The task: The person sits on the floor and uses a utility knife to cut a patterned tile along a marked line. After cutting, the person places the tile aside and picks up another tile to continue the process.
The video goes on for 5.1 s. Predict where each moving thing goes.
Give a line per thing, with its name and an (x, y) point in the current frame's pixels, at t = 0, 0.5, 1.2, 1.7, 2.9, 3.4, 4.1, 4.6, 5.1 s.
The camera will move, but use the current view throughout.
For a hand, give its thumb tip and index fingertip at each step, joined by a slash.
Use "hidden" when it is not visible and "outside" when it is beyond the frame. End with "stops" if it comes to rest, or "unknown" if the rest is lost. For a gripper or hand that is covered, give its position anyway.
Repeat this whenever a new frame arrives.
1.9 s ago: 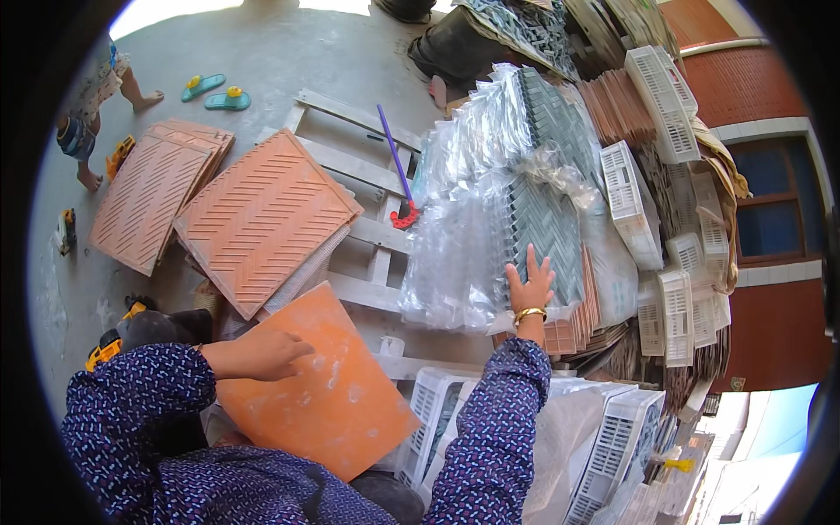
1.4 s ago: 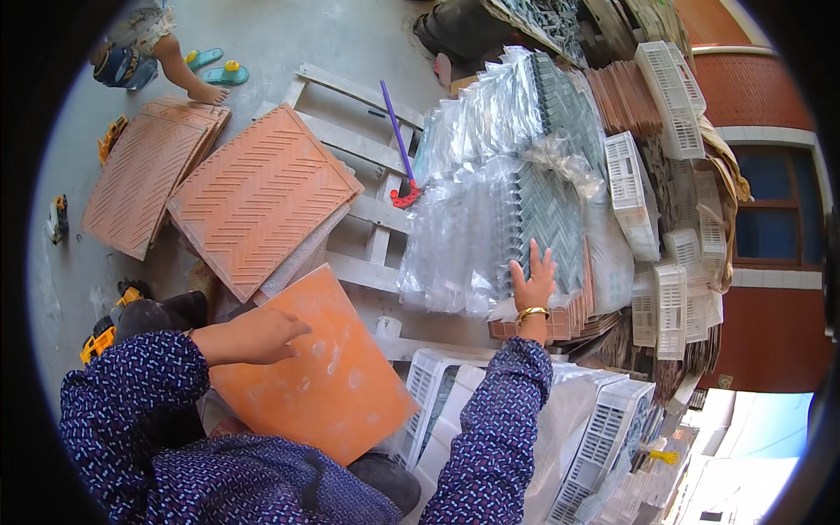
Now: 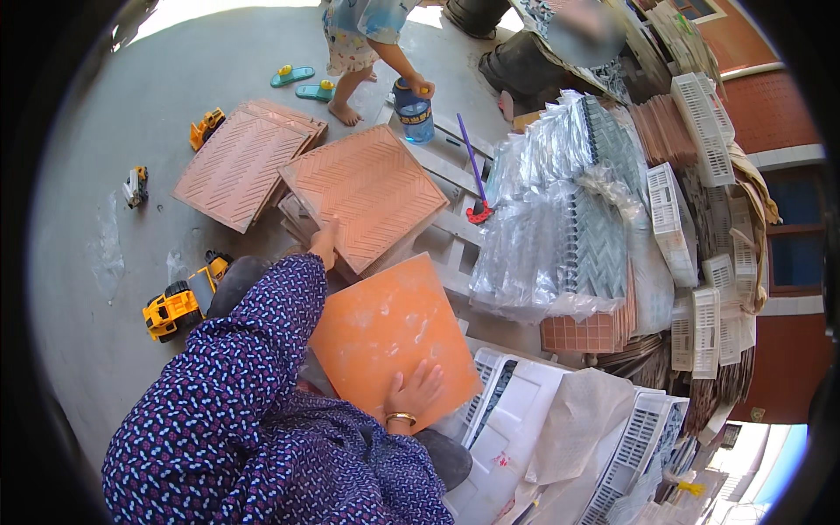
terracotta herringbone mold tray: (366, 196) (285, 143) (238, 161) stops
gray mesh-backed mosaic tile sheet: hidden (363, 210) (363, 210) (362, 207) (369, 190) (396, 248) (396, 328) (390, 338) (395, 349)
yellow and black utility knife: hidden hidden hidden hidden (521, 518) (521, 518) (521, 518) (532, 495) (476, 511)
left hand: (332, 221)/(333, 232) (255, 155)/(256, 156) (302, 180)/(288, 192) (343, 237)/(336, 243) (354, 192)/(356, 194) (367, 254)/(371, 244) (356, 355)/(362, 359) (358, 394)/(354, 395) (317, 302)/(321, 292)

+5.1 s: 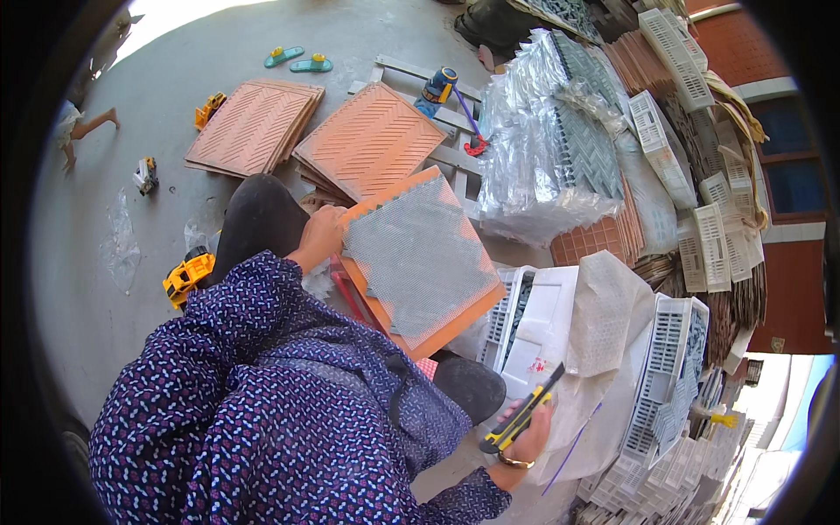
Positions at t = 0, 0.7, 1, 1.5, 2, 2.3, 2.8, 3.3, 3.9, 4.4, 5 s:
yellow and black utility knife: (524, 411) (359, 248) (357, 248) (353, 247) (345, 264) (367, 276) (478, 251) (475, 293) (398, 211) (397, 204) (399, 218)
left hand: (341, 221)/(343, 214) (349, 237)/(343, 236) (347, 235)/(345, 237) (350, 230)/(346, 234) (349, 228)/(344, 227) (340, 240)/(335, 241) (355, 282)/(355, 281) (368, 230)/(368, 226) (391, 207)/(386, 207) stops
right hand: (539, 403)/(531, 391) (366, 272)/(374, 240) (364, 273)/(372, 239) (351, 268)/(366, 239) (353, 287)/(361, 260) (369, 304)/(380, 271) (468, 271)/(490, 256) (471, 310)/(484, 292) (411, 228)/(407, 201) (412, 228)/(407, 206) (414, 246)/(408, 221)

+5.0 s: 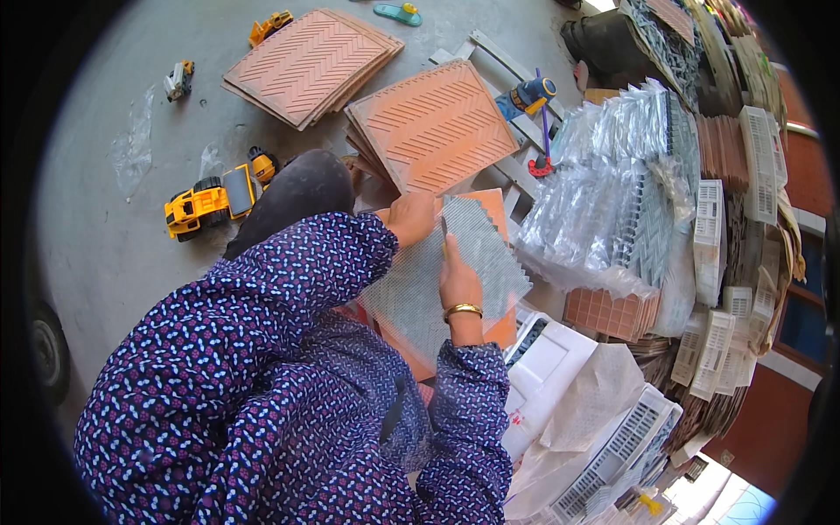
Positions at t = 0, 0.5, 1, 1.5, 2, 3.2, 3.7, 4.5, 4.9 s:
yellow and black utility knife: (445, 235) (448, 248) (430, 259) (417, 258) (417, 254) (460, 336) (445, 246) (433, 255) (429, 263)
left hand: (435, 211)/(427, 212) (436, 219)/(434, 214) (434, 216)/(432, 212) (437, 214)/(435, 210) (426, 203)/(425, 199) (416, 218)/(416, 217) (430, 222)/(428, 218) stops
right hand: (448, 264)/(452, 236) (453, 263)/(457, 234) (431, 267)/(442, 240) (414, 263)/(429, 240) (415, 257)/(434, 236) (447, 342)/(463, 338) (441, 264)/(459, 238) (427, 271)/(446, 247) (423, 275)/(441, 250)

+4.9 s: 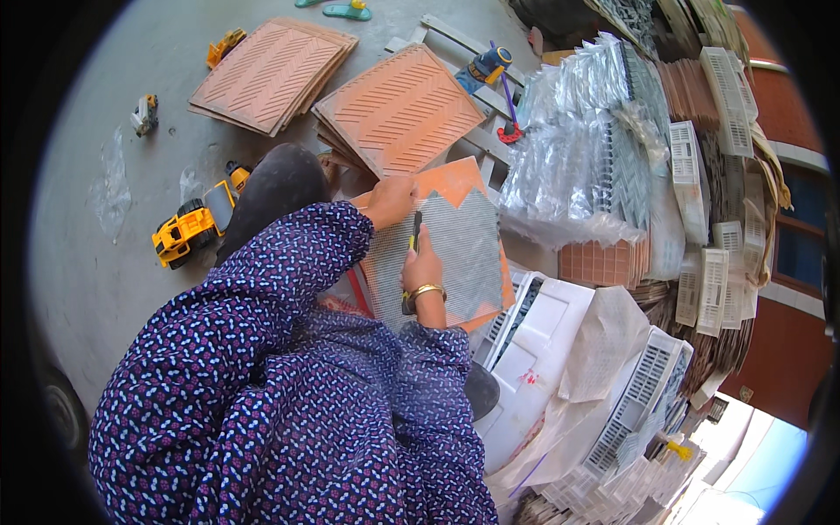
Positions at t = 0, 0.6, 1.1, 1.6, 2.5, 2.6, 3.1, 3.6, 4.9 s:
gray mesh-backed mosaic tile sheet: (436, 261) (429, 256) (440, 255) (439, 257) (440, 253) (438, 249) (439, 253) (438, 254) (419, 266)
yellow and black utility knife: (415, 239) (400, 245) (382, 235) (372, 232) (394, 224) (388, 216) (384, 223) (381, 231) (489, 290)
left hand: (414, 197)/(410, 198) (409, 200)/(404, 195) (404, 194)/(402, 189) (401, 187)/(400, 186) (347, 198)/(345, 195) (365, 193)/(362, 188) (377, 201)/(376, 202) (384, 204)/(379, 203) (409, 189)/(406, 188)
right hand: (412, 251)/(424, 224) (402, 244)/(414, 220) (385, 231)/(403, 211) (376, 229)/(391, 209) (390, 241)/(407, 213) (386, 232)/(401, 204) (369, 230)/(398, 210) (365, 244)/(395, 221) (482, 300)/(499, 287)

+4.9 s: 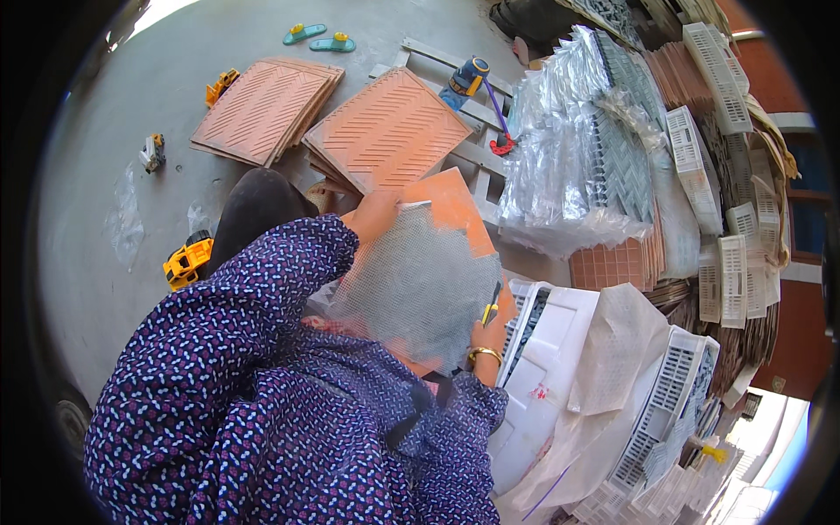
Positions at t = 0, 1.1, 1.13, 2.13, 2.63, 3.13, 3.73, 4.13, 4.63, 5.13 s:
yellow and black utility knife: (491, 307) (418, 246) (417, 246) (416, 233) (409, 238) (405, 238) (380, 272) (378, 265) (369, 276) (360, 286)
left hand: (398, 208)/(394, 208) (410, 210)/(412, 208) (410, 210)/(412, 208) (407, 207)/(406, 205) (410, 203)/(407, 200) (396, 215)/(395, 210) (389, 213)/(388, 209) (380, 227)/(378, 221) (376, 236)/(372, 230) (374, 229)/(369, 227)
right hand: (484, 319)/(502, 304) (418, 254)/(430, 226) (419, 256)/(432, 229) (415, 252)/(427, 224) (406, 260)/(419, 230) (405, 256)/(416, 231) (382, 293)/(393, 264) (380, 279)/(390, 250) (370, 292)/(378, 266) (361, 309)/(371, 277)

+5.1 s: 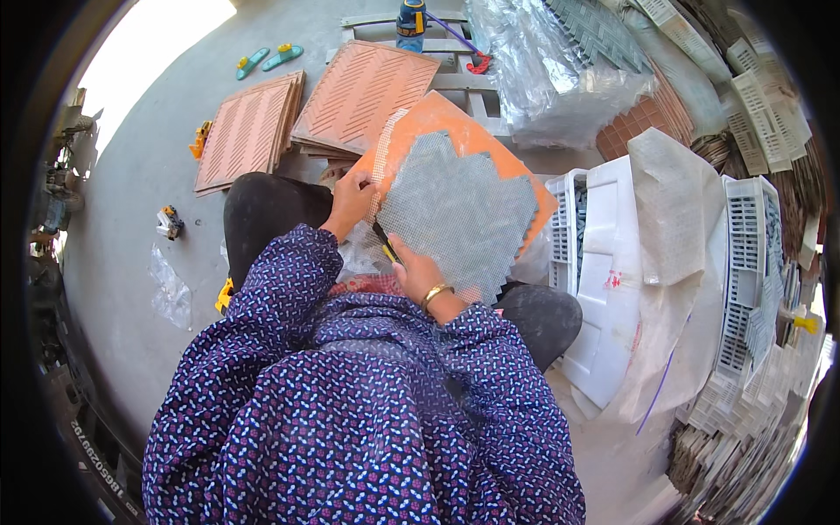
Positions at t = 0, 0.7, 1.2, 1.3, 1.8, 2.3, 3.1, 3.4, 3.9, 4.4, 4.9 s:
gray mesh-backed mosaic tile sheet: (451, 219) (450, 216) (454, 213) (456, 212) (451, 215) (449, 212) (441, 238) (442, 240) (437, 240) stops
yellow and black utility knife: (386, 244) (383, 254) (378, 250) (377, 264) (485, 186) (508, 208) (428, 168) (429, 167) (429, 178) (439, 196) (444, 198)
thin white mesh strip: (382, 155) (384, 164) (368, 162) (365, 165) hidden hidden hidden hidden hidden hidden hidden
left hand: (376, 186)/(372, 186) (374, 199)/(369, 197) (370, 186)/(365, 185) (361, 182)/(357, 178) (367, 248)/(358, 247) (379, 173)/(374, 181) (412, 154)/(411, 156) (411, 156)/(410, 158) (408, 155)/(406, 157) (405, 153)/(405, 156) (416, 170)/(415, 166)
right hand: (396, 266)/(393, 232) (394, 271)/(390, 238) (384, 268)/(382, 240) (384, 276)/(380, 249) (476, 209)/(491, 195) (508, 232)/(523, 214) (438, 185)/(436, 155) (440, 184)/(433, 153) (438, 196)/(433, 165) (450, 216)/(445, 183) (448, 209)/(446, 182)

